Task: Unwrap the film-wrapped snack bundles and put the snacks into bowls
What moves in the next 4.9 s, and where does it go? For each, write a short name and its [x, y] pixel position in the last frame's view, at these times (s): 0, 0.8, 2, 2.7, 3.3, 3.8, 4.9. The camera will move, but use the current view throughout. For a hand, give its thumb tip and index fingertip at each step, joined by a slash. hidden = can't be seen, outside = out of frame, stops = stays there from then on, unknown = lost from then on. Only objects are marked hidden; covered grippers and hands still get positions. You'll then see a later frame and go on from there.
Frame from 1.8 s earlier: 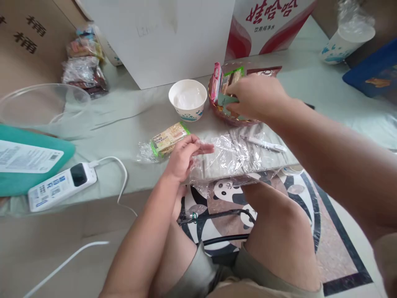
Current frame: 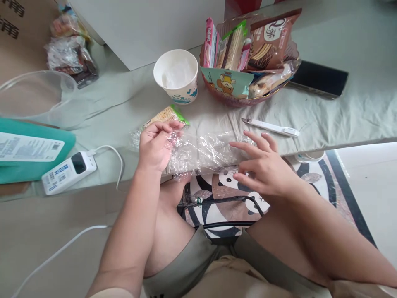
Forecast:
clear plastic film: [202, 151] [226, 137] [238, 118] [231, 123] [235, 158] [224, 150] [227, 143]
left hand: [176, 127]/[167, 132] [170, 124]/[182, 113] [222, 152]/[223, 136] [216, 141]/[216, 138] [214, 143]/[209, 145] [208, 142]/[202, 135] [212, 147]/[200, 129]
right hand: [237, 172]/[243, 176] [259, 136]/[268, 140] [247, 144]/[248, 146] [248, 136]/[247, 138] [250, 140]/[255, 146] [244, 144]/[245, 121] [245, 147]/[251, 129]

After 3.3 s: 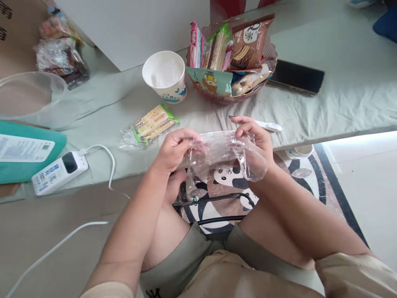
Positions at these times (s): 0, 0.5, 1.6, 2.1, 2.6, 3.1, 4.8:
clear plastic film: [220, 153] [210, 145] [212, 139] [215, 145] [212, 141] [218, 159] [158, 76]
green-edged cracker packs: [153, 124] [153, 124] [153, 124] [153, 124] [153, 124] [153, 124] [145, 123]
clear plastic film: [130, 137] [130, 137] [130, 137] [130, 137] [130, 137] [130, 137] [107, 139]
left hand: [200, 139]/[196, 141] [195, 138]/[189, 132] [198, 143]/[188, 126] [205, 150]/[199, 139] [216, 150]/[211, 147] [205, 146]/[208, 150] [137, 121]/[138, 121]
right hand: [233, 135]/[238, 141] [227, 139]/[230, 118] [228, 142]/[234, 125] [225, 143]/[233, 126] [225, 142]/[223, 129] [227, 145]/[225, 144] [133, 64]/[141, 77]

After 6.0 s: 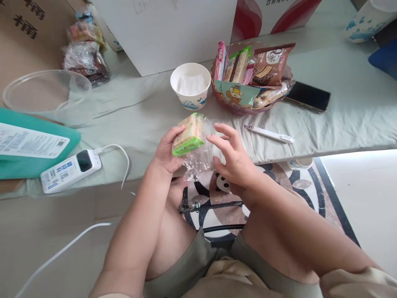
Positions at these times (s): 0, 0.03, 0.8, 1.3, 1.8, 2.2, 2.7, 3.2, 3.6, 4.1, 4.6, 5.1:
green-edged cracker packs: [189, 135] [188, 135] [215, 141] [202, 138] [208, 150] [228, 162] [222, 148] [212, 131] [212, 130] [205, 127] [178, 125] [215, 141]
clear plastic film: [198, 157] [197, 158] [216, 159] [210, 148] [212, 155] [231, 170] [226, 157] [215, 135] [217, 136] [212, 131] [184, 125] [229, 164]
white utility knife: [270, 134] [270, 134] [270, 134] [260, 132] [257, 137] [241, 140] [250, 138] [227, 146] [230, 142] [218, 142] [229, 136] [232, 136]
left hand: [186, 125]/[195, 126] [185, 124]/[194, 126] [220, 145]/[217, 131] [214, 146]/[198, 128] [211, 156]/[216, 137] [223, 178]/[222, 131] [227, 162]/[220, 138] [224, 147]/[211, 131] [222, 147]/[210, 128] [218, 146]/[204, 127] [180, 134]/[178, 118] [214, 144]/[212, 131]
right hand: [218, 155]/[202, 137] [219, 153]/[204, 135] [212, 156]/[217, 154] [253, 132]/[252, 122] [249, 143]/[245, 145] [237, 143]/[235, 151] [251, 132]/[244, 140] [227, 137]/[223, 151] [226, 136]/[223, 146] [217, 146]/[218, 159] [232, 147]/[227, 139] [229, 147]/[227, 134]

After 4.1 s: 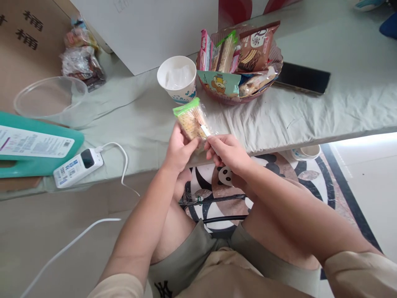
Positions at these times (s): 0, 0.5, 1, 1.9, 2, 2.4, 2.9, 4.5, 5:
green-edged cracker packs: [191, 120] [163, 119] [202, 133] [200, 138] [197, 137] [204, 151] [199, 150] [228, 127] [235, 84]
clear plastic film: [197, 123] [169, 119] [215, 155] [208, 164] [206, 163] [198, 176] [203, 171] [191, 126] [190, 131]
white utility knife: [207, 134] [218, 128] [220, 128] [224, 128] stops
left hand: [203, 138]/[191, 120] [165, 129]/[163, 113] [198, 136]/[199, 124] [200, 143]/[202, 126] [200, 142]/[198, 124] [204, 159]/[212, 138] [199, 155]/[206, 135] [171, 120]/[178, 124] [168, 123]/[171, 127]
right hand: [204, 138]/[205, 151] [221, 138]/[217, 131] [213, 138]/[214, 126] [230, 123]/[234, 128] [226, 129]/[229, 136] [222, 133]/[226, 134] [243, 121]/[242, 109] [223, 133]/[227, 124] unknown

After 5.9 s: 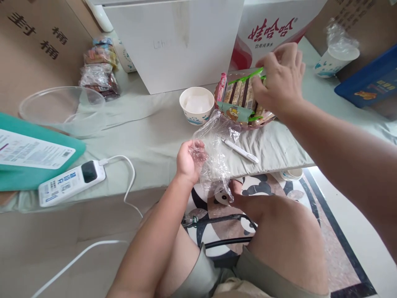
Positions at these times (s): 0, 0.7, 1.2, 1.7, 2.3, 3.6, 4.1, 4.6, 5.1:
clear plastic film: [214, 153] [215, 151] [219, 156] [223, 153] [218, 155] [225, 146] [226, 161] [214, 157] [211, 190]
left hand: [193, 141]/[198, 145] [195, 138]/[200, 150] [183, 132]/[198, 136] [187, 143]/[190, 142] [181, 140]/[180, 139] [183, 132]/[177, 143] [192, 140]/[183, 149] [186, 153]/[184, 135] [209, 176]/[207, 161]
right hand: [253, 81]/[252, 70] [261, 137]/[262, 131] [241, 145]/[238, 149] [258, 140]/[258, 137] [255, 148]/[257, 139] [268, 145]/[278, 151] [271, 139]/[269, 148] [272, 145]/[276, 132] [220, 190]/[217, 186]

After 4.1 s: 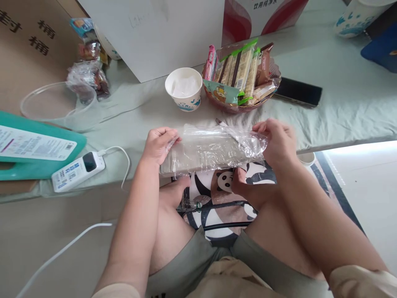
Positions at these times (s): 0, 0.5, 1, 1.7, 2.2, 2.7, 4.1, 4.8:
clear plastic film: [214, 147] [203, 145] [195, 177] [218, 140] [210, 158] [205, 154] [207, 153] [186, 132]
white utility knife: [234, 135] [234, 135] [234, 135] [234, 135] [234, 135] [234, 135] [234, 135] [226, 123]
left hand: [178, 128]/[169, 137] [173, 141]/[169, 123] [191, 163]/[189, 149] [204, 154]/[207, 150] [192, 146]/[194, 147] [200, 146]/[188, 124] [202, 151]/[193, 142] [187, 131]/[182, 127]
right hand: [263, 121]/[261, 131] [266, 128]/[271, 113] [206, 177]/[205, 173] [227, 138]/[229, 140] [232, 147]/[224, 155] [218, 144]/[221, 146] [216, 158]/[217, 150] [226, 135]/[221, 135]

